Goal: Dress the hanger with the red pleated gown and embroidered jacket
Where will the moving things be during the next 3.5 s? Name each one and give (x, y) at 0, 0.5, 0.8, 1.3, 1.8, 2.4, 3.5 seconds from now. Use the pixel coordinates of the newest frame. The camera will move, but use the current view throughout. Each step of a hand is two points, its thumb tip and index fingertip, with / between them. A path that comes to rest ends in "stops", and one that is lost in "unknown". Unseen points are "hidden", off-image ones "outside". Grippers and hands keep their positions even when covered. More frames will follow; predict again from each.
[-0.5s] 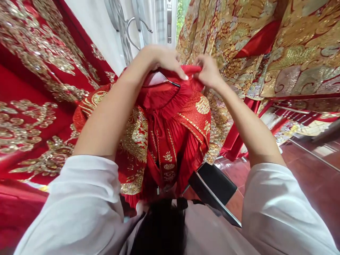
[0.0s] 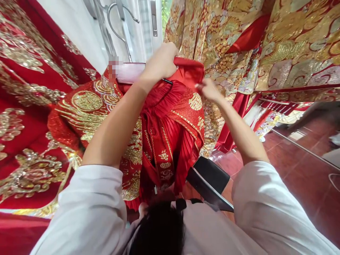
red jacket with gold embroidery: (133, 124) (153, 107) (156, 111) (150, 123) (141, 134) (143, 132) (142, 125)
left hand: (174, 66)/(177, 69) (181, 67)/(183, 63) (191, 80)/(203, 68) unknown
right hand: (197, 80)/(197, 86) (253, 62)/(243, 62) (236, 82)/(237, 88) (230, 109)/(211, 95) (167, 121)/(164, 103) (151, 55)/(158, 72) (178, 154)/(177, 147)

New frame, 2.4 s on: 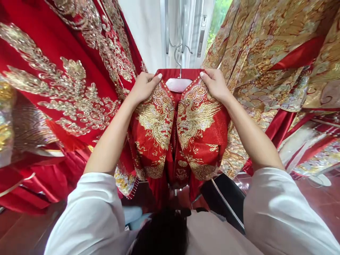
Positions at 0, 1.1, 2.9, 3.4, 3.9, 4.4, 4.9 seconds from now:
red jacket with gold embroidery: (176, 127) (173, 125) (179, 121) (179, 119) (176, 121) (177, 125) (177, 125)
left hand: (164, 75)/(154, 89) (162, 159)/(155, 153) (147, 176)/(152, 178) (158, 184)/(158, 184) (169, 184)/(166, 182) (179, 183)/(176, 179) (181, 180)/(177, 177)
right hand: (196, 72)/(198, 84) (199, 158)/(199, 151) (205, 176)/(202, 177) (196, 183)/(197, 179) (187, 185)/(190, 182) (184, 183)/(187, 178) (183, 183)/(188, 178)

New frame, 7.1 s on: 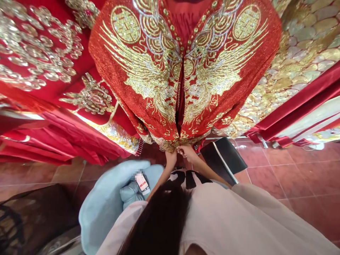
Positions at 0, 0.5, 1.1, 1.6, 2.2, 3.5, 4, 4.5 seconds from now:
left hand: (179, 146)/(176, 148) (179, 145)/(176, 143) (180, 146)/(178, 144) (180, 145)/(178, 148) (178, 146)/(178, 147) (178, 143)/(178, 142) (178, 137)/(180, 137) (179, 135)/(176, 131)
right hand: (178, 147)/(179, 152) (181, 142)/(182, 146) (180, 147)/(180, 151) (180, 146)/(180, 149) (181, 146)/(180, 150) (178, 134)/(177, 138) (174, 133)/(175, 134) (177, 117)/(178, 117)

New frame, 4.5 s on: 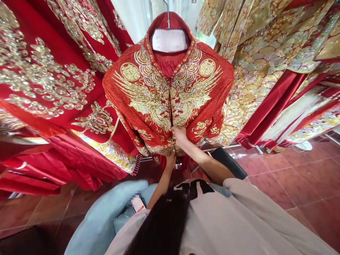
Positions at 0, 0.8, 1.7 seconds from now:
left hand: (175, 148)/(172, 145) (179, 150)/(174, 147) (169, 157)/(171, 158)
right hand: (172, 131)/(172, 131) (173, 92)/(172, 96) (185, 161)/(186, 166)

